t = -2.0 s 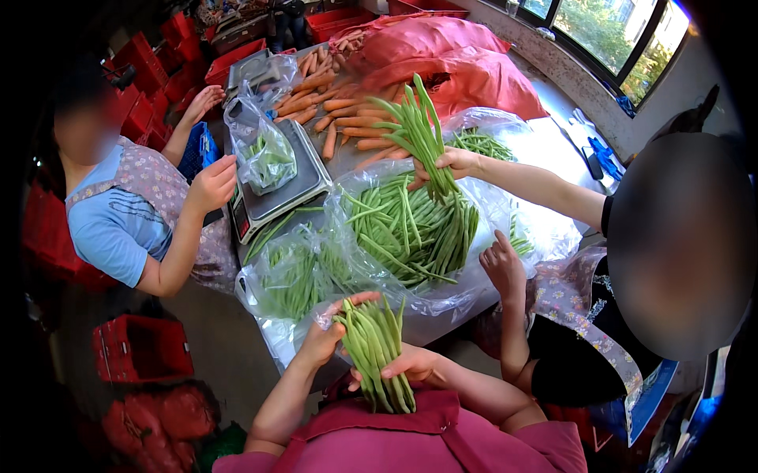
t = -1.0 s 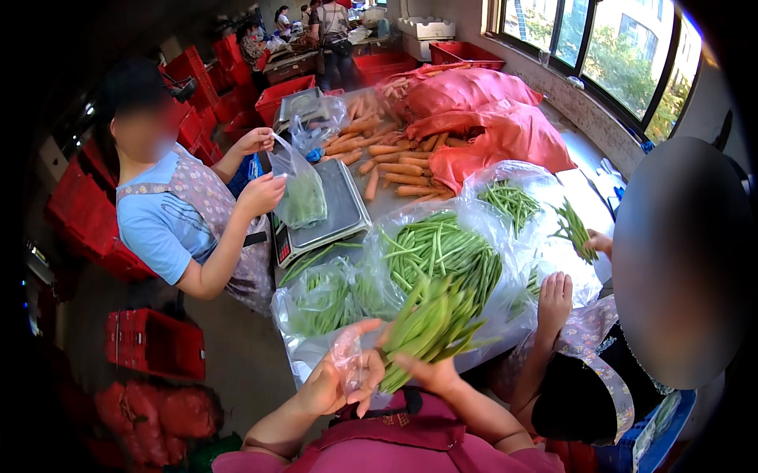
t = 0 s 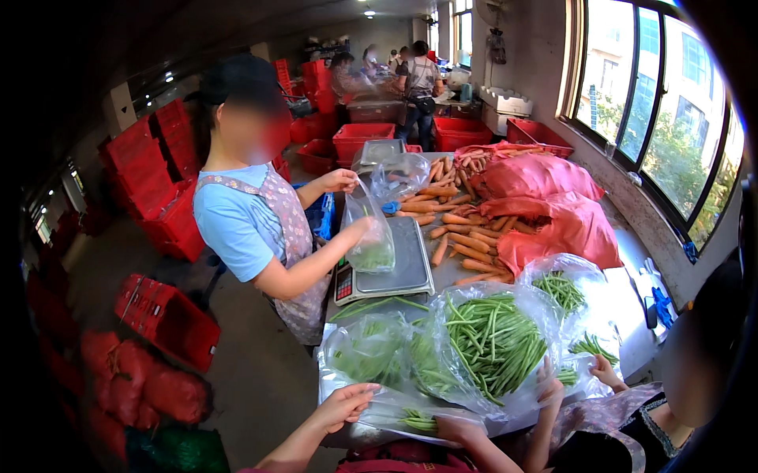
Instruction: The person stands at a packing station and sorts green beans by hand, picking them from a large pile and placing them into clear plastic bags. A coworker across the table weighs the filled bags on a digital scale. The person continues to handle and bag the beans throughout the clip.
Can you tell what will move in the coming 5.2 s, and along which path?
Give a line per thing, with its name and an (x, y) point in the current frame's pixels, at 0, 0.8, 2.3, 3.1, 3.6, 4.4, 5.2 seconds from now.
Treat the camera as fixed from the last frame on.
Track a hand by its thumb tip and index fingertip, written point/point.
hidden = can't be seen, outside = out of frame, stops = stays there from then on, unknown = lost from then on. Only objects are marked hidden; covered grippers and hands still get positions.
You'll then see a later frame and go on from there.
small clear plastic bag: (412, 415) (400, 429) (421, 420) (436, 407) (453, 414) (449, 413) (458, 414)
left hand: (371, 395)/(379, 389) (386, 404)/(394, 408) (411, 412)/(422, 406) (414, 416)/(423, 396) (423, 410)/(420, 379) stops
right hand: (436, 434)/(433, 420) (462, 444)/(453, 406) (458, 444)/(456, 404) (424, 438)/(428, 410) (485, 360)/(489, 360) (455, 329)/(461, 317) (478, 336)/(501, 333)

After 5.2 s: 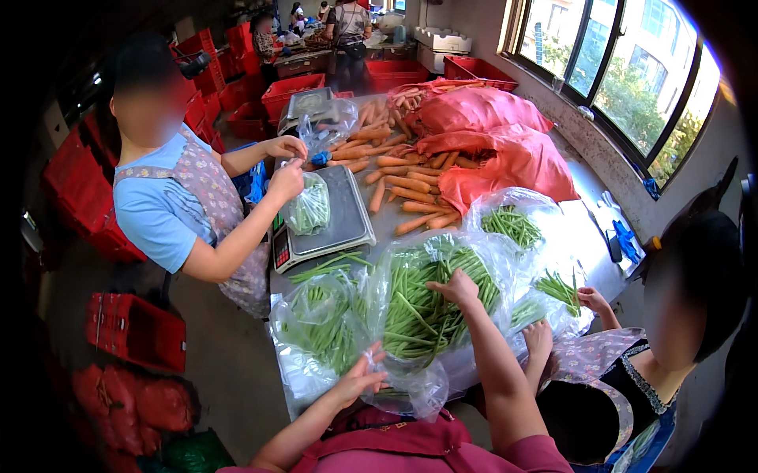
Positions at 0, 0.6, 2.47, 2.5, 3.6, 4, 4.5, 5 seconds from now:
small clear plastic bag: (412, 388) (410, 391) (409, 393) (387, 395) stops
single long green bean: hidden (441, 281) (408, 351) (412, 355) (367, 354) (371, 359) stops
left hand: (384, 375)/(377, 344) (382, 376)/(376, 345) (393, 378)/(398, 358) (393, 380)/(399, 362) (373, 396)/(373, 399) (372, 403)/(371, 405) stops
right hand: (429, 284)/(455, 278) (446, 299)/(446, 290) (407, 357)/(423, 349) (404, 356)/(420, 350) (379, 350)/(371, 344) (379, 359)/(370, 351) stops

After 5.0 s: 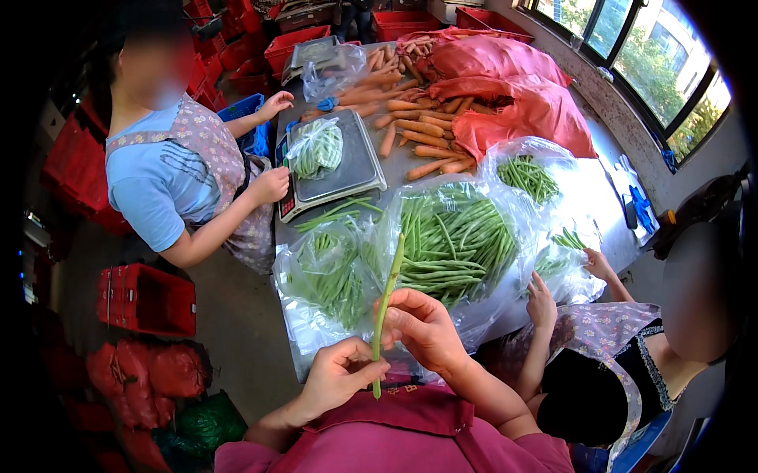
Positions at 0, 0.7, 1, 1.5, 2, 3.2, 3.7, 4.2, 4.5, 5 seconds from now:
single long green bean: (383, 312) (303, 303) (269, 315) (270, 317) (271, 318) (305, 342) (279, 311) (299, 322) (314, 328) (309, 331)
left hand: (383, 367)/(374, 367) (315, 334)/(311, 325) (280, 333)/(276, 331) (296, 337)/(299, 342) (267, 327)/(270, 326) (311, 356)/(305, 346) (262, 349)/(267, 323) (273, 369)/(280, 336) (287, 379)/(290, 344) (286, 382)/(291, 346)
right hand: (390, 312)/(380, 304) (401, 310)/(393, 302) (399, 305)/(392, 302) (401, 303)/(396, 302) (401, 303)/(397, 304) (406, 310)/(400, 308) (394, 315)/(388, 314) (386, 316)/(376, 315) (326, 339)/(313, 304) (319, 314)/(312, 317)

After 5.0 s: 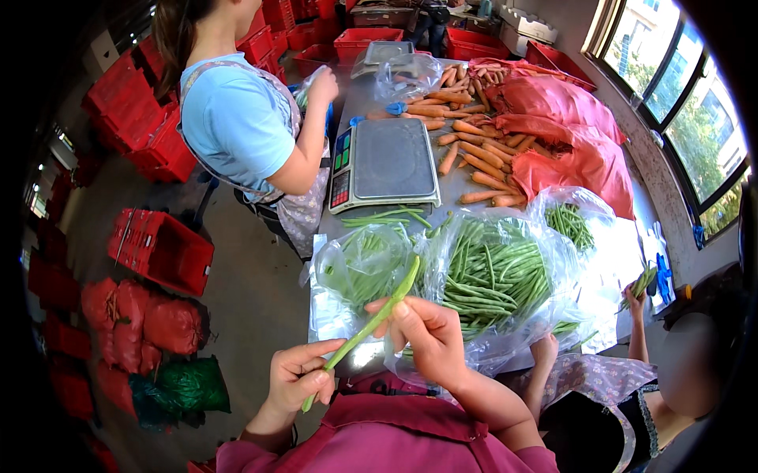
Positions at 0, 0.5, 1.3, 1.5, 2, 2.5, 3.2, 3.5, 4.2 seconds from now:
single long green bean: (367, 329) (374, 327) (370, 325) (370, 323) (379, 324) (384, 317) (390, 312) (395, 314) (391, 309)
left hand: (326, 374)/(339, 339) (343, 372)/(348, 339) (330, 354)/(350, 332) (331, 352)/(351, 331) (345, 359)/(357, 332) (360, 361)/(361, 333) (367, 358)/(370, 334) (378, 357)/(373, 329) (380, 345)/(375, 330)
right hand: (388, 315)/(377, 316) (401, 294)/(383, 305) (391, 301)/(378, 303) (382, 307)/(375, 304) (411, 282)/(380, 303) (404, 286)/(393, 293) (419, 276)/(398, 289) (411, 284)/(390, 304) (421, 272)/(396, 294)

